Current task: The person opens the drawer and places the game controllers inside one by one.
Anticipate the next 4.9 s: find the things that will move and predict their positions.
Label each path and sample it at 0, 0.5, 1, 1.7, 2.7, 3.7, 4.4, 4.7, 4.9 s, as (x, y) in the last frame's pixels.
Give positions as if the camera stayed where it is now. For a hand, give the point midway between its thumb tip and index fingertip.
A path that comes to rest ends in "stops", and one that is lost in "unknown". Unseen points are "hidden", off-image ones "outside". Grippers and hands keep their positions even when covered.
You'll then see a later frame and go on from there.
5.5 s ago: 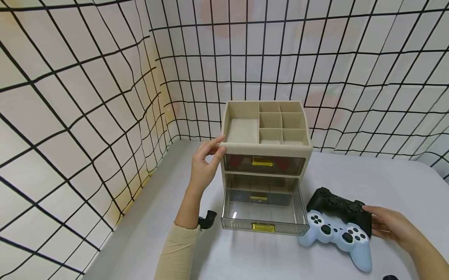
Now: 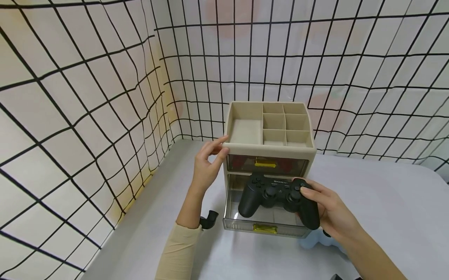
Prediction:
black game controller: (279, 194) (268, 193) (263, 199) (259, 204) (262, 205) (260, 203) stops
right hand: (301, 184) (285, 180) (278, 183) (275, 192) (277, 193) (281, 194) (280, 191) (288, 207) (284, 224)

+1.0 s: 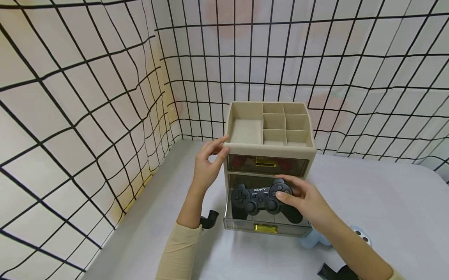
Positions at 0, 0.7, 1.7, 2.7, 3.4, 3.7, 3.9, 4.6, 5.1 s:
right hand: (278, 183) (275, 192) (277, 193) (281, 194) (280, 191) (288, 206) (285, 224) (272, 235) (268, 231)

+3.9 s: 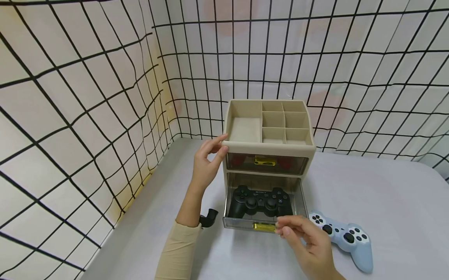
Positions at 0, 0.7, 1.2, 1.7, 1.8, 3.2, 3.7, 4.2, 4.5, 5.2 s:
clear drawer with yellow handle: (265, 224) (265, 224) (265, 224) (266, 221) (266, 219) (263, 196) (263, 190) (263, 184) stops
right hand: (284, 222) (271, 233) (267, 229) (267, 226) (266, 225) (264, 199) (265, 193) (265, 186) (264, 185) (265, 182)

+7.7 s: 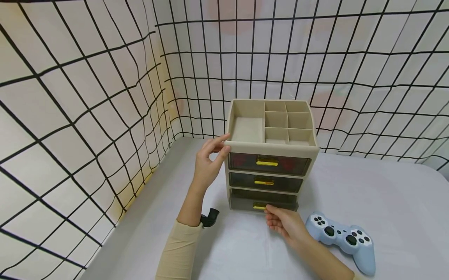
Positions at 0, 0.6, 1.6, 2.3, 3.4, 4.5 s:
clear drawer with yellow handle: (262, 205) (263, 216) (263, 230) (263, 233) stops
right hand: (267, 208) (267, 219) (268, 237) (268, 240) (312, 245) (378, 234)

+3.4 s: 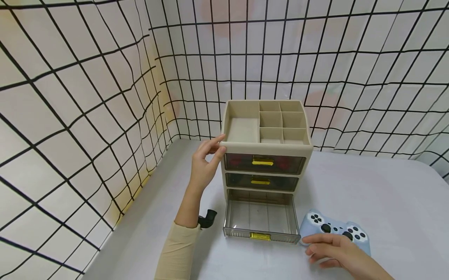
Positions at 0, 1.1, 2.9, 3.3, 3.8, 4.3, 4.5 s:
light blue game controller: (337, 230) (337, 230) (345, 229) (344, 220) (326, 216) (304, 213) (297, 213)
right hand: (309, 242) (374, 229) (377, 224) (375, 213) (350, 208) (328, 204) (321, 204)

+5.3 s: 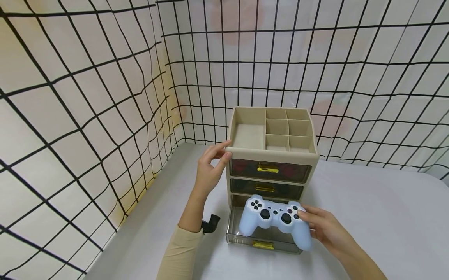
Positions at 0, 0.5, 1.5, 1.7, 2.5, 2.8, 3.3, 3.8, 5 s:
light blue game controller: (276, 216) (267, 214) (259, 219) (259, 221) (262, 223) (261, 222) (260, 220) stops
right hand: (302, 208) (291, 205) (278, 207) (278, 211) (281, 212) (281, 211) (281, 210) (280, 212) (275, 235)

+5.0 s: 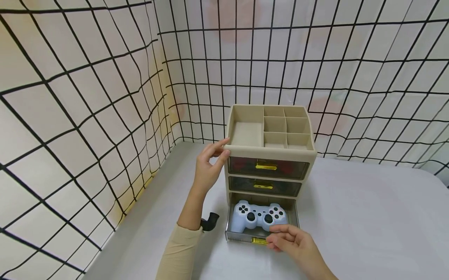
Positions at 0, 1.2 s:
right hand: (273, 232) (265, 245)

